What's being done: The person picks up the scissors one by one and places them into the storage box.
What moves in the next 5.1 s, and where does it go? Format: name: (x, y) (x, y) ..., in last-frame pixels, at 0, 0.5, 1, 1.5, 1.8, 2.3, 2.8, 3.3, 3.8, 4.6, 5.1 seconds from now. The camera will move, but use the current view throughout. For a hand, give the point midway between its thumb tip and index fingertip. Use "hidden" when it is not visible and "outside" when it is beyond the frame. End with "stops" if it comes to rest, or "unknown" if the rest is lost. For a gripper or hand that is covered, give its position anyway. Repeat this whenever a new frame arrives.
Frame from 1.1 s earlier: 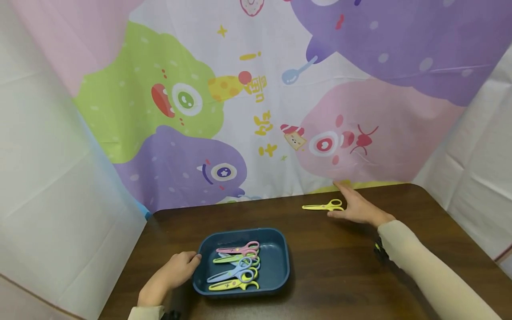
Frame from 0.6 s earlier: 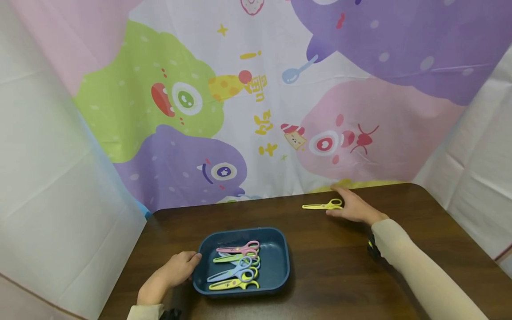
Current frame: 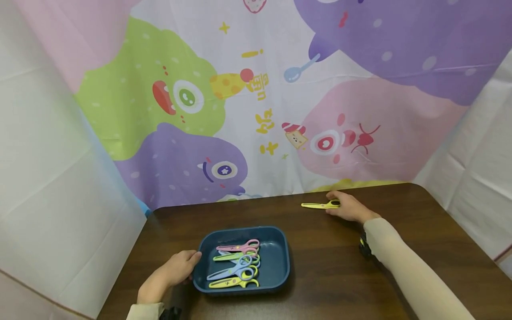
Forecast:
yellow plastic scissors: (323, 206) (323, 206) (323, 206) (323, 207) (322, 207) (322, 206) (321, 208) (320, 211) (313, 210) (307, 220) (304, 219)
right hand: (321, 201) (324, 204) (325, 203) (324, 204) (324, 205) (324, 206) (323, 206) (322, 208) (315, 208) (310, 218) (309, 219)

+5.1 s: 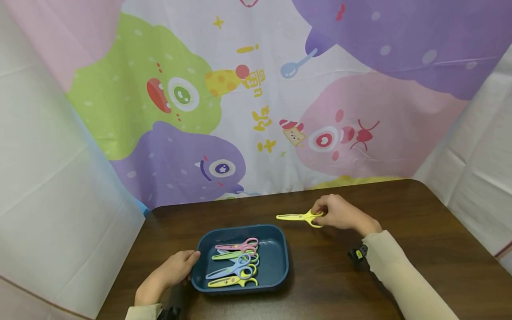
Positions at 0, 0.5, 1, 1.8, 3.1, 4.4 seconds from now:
yellow plastic scissors: (302, 217) (296, 215) (289, 215) (277, 217) (262, 231) hidden
right hand: (307, 217) (302, 215) (295, 215) (285, 217) (271, 227) unknown

